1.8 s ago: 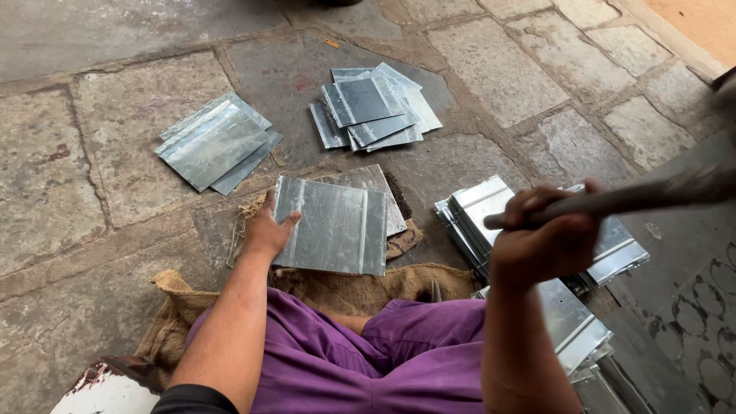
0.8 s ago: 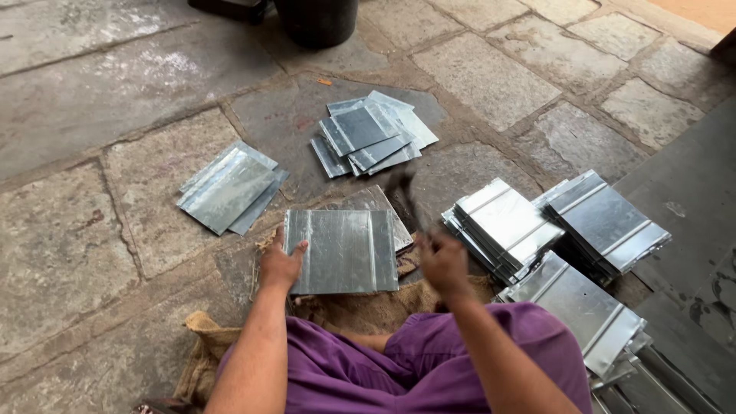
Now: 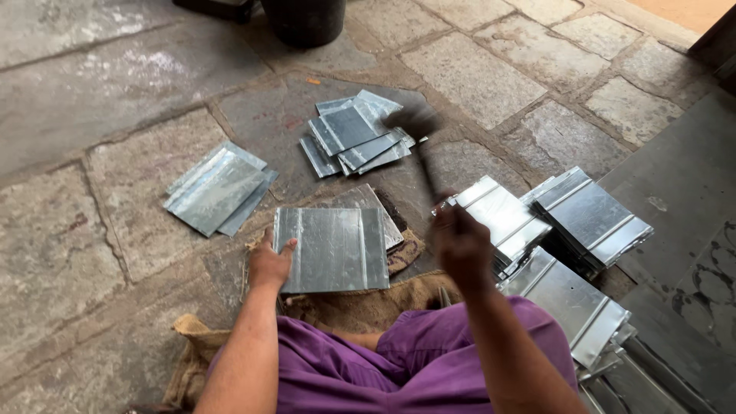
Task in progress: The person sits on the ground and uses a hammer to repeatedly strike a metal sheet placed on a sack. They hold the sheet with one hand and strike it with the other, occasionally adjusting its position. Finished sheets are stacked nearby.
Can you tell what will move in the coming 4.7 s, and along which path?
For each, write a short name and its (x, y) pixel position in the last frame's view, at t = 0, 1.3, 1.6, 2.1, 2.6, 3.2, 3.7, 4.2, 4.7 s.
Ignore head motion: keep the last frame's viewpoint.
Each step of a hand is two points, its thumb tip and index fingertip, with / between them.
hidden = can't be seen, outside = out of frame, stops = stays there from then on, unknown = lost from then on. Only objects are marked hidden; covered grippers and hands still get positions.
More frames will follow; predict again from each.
ball-peen hammer: (423, 161) (401, 184) (609, 173) (496, 123) (387, 206) (387, 225) (453, 208) (610, 160) (421, 170)
galvanized metal sheet: (331, 250) (332, 242) (335, 241) (331, 241) (330, 238) stops
left hand: (296, 239)/(267, 225) (291, 232)/(271, 231) (293, 233)/(275, 235) (290, 234)/(278, 240) (285, 233)/(274, 240) (285, 233)/(276, 243) (283, 235)/(273, 244) stops
right hand: (441, 212)/(437, 205) (420, 224)/(416, 232) (503, 215)/(495, 202) (479, 204)/(471, 194) (409, 244)/(408, 233) (402, 257)/(402, 252) (414, 250)/(416, 235) (520, 213)/(517, 195) (431, 227)/(429, 225)

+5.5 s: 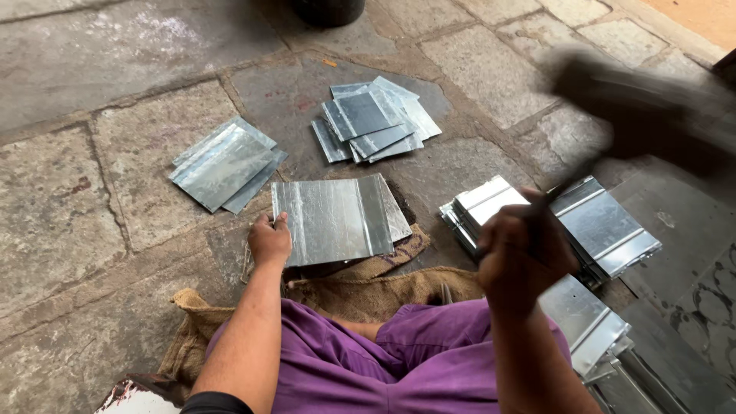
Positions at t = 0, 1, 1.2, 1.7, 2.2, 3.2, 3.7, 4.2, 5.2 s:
ball-peen hammer: (598, 161) (397, 228) (463, 158) (391, 215) (441, 216) (441, 175) (393, 231) (418, 234) (426, 228)
galvanized metal sheet: (331, 221) (330, 216) (330, 215) (323, 206) (326, 215) (320, 209) (320, 209) (322, 213) (317, 208)
left hand: (282, 211)/(279, 224) (278, 208)/(276, 218) (278, 209)/(275, 223) (279, 206)/(272, 216) (282, 212)/(276, 223) (272, 208)/(271, 220) (271, 207)/(271, 220) (271, 210)/(270, 224) (263, 210)/(266, 220)
right hand: (503, 236)/(509, 210) (409, 260)/(409, 255) (475, 216)/(467, 217) (411, 246)/(410, 240) (419, 259)/(419, 251) (457, 231)/(454, 217) (411, 262)/(408, 261) (415, 274)/(416, 262) (429, 270)/(426, 265)

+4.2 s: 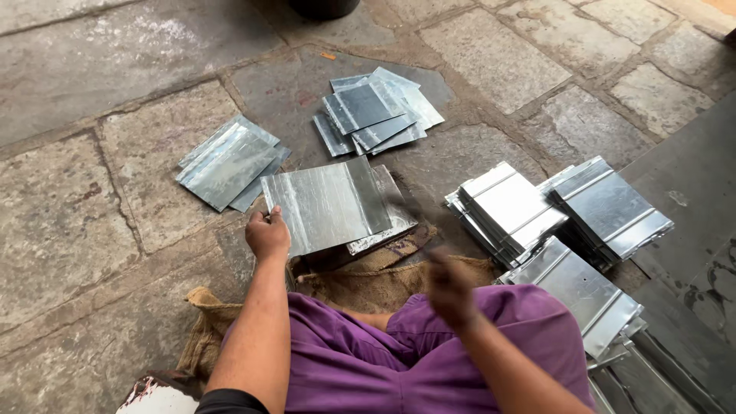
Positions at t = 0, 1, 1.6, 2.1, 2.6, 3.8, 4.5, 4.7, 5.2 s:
ball-peen hammer: (420, 224) (428, 218) (433, 197) (392, 188) (425, 199) (401, 204) (384, 225) (419, 191) (390, 228)
galvanized metal sheet: (325, 207) (319, 202) (329, 210) (335, 218) (328, 221) (330, 228) (314, 209) stops
left hand: (274, 206)/(275, 219) (267, 206)/(270, 216) (275, 206)/(277, 211) (282, 212)/(283, 218) (283, 214)/(288, 219) (300, 219)/(271, 232) (296, 210)/(258, 226) (299, 208)/(256, 223) (302, 209)/(261, 222)
right hand: (418, 264)/(419, 252) (432, 260)/(429, 255) (444, 239)/(437, 238) (401, 220)/(404, 219) (418, 209)/(417, 216) (406, 228)/(412, 219) (399, 243)/(399, 234) (427, 219)/(425, 209) (399, 246)/(396, 240)

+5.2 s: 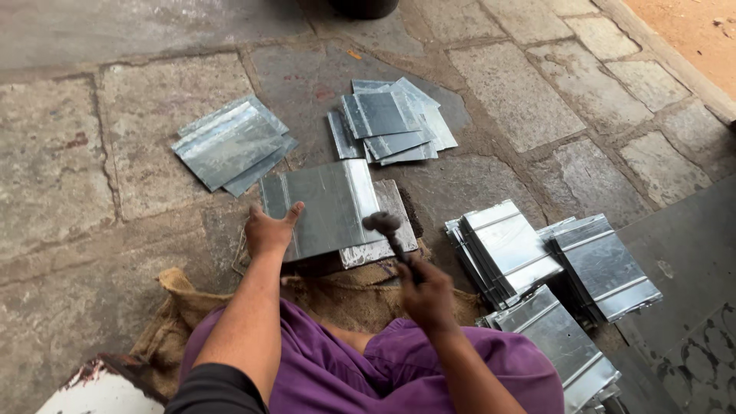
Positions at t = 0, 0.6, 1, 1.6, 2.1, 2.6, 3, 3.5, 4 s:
ball-peen hammer: (396, 245) (414, 239) (431, 252) (420, 246) (535, 279) (640, 259) (447, 207) (400, 235) (403, 239)
right hand: (402, 265)/(399, 258) (418, 262)/(418, 255) (414, 271)/(413, 258) (413, 267)/(409, 257) (468, 272)/(463, 267) (546, 267)/(546, 245) (444, 242)/(443, 242) (403, 263)/(407, 245) (402, 265)/(405, 250)

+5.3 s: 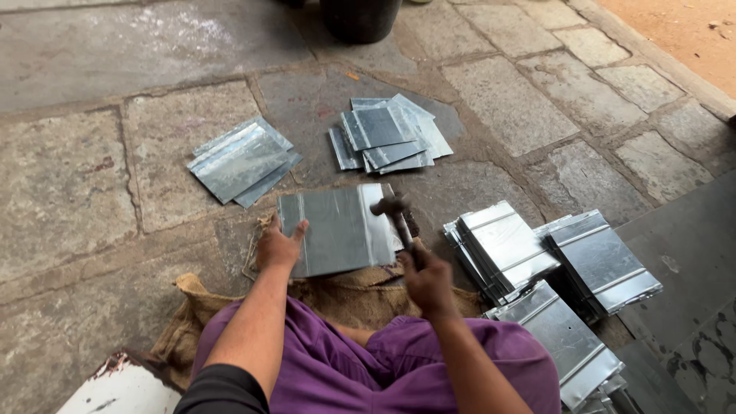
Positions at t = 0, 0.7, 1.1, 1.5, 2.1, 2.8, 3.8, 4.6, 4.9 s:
ball-peen hammer: (403, 228) (443, 196) (389, 229) (526, 225) (536, 223) (411, 221) (491, 189) (397, 203) (445, 188)
right hand: (403, 254)/(402, 250) (440, 234)/(438, 231) (406, 248)/(406, 243) (473, 237)/(473, 228) (464, 236)/(462, 224) (404, 246)/(401, 244) (457, 227)/(448, 220) (402, 229)/(399, 229) (426, 219)/(423, 213)

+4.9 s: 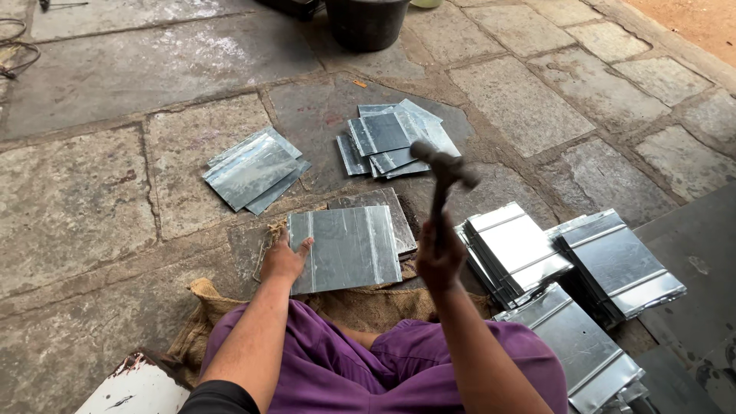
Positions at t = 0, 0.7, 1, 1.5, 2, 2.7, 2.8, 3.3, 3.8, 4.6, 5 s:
ball-peen hammer: (440, 193) (387, 208) (437, 188) (401, 212) (395, 225) (414, 223) (406, 234) (388, 248) (415, 238) (401, 223) (397, 224)
galvanized metal sheet: (344, 248) (338, 250) (339, 248) (339, 243) (342, 237) (339, 235) (339, 231) (330, 228) (328, 227) (333, 243) (326, 240)
left hand: (311, 239)/(280, 227) (307, 238)/(280, 235) (306, 233)/(282, 239) (305, 231)/(281, 237) (306, 227)/(286, 236) (303, 223)/(281, 232) (302, 223)/(281, 232) (295, 220)/(271, 230) (292, 220)/(268, 228) (296, 227)/(278, 236) (281, 226)/(269, 239)
right hand: (423, 225)/(421, 219) (395, 227)/(396, 223) (428, 222)/(428, 207) (401, 237)/(400, 234) (403, 248)/(404, 243) (413, 255)/(411, 257) (405, 259)/(404, 262) (400, 269)/(401, 270) (422, 264)/(419, 262) (409, 244)/(410, 245) (402, 246)/(407, 240)

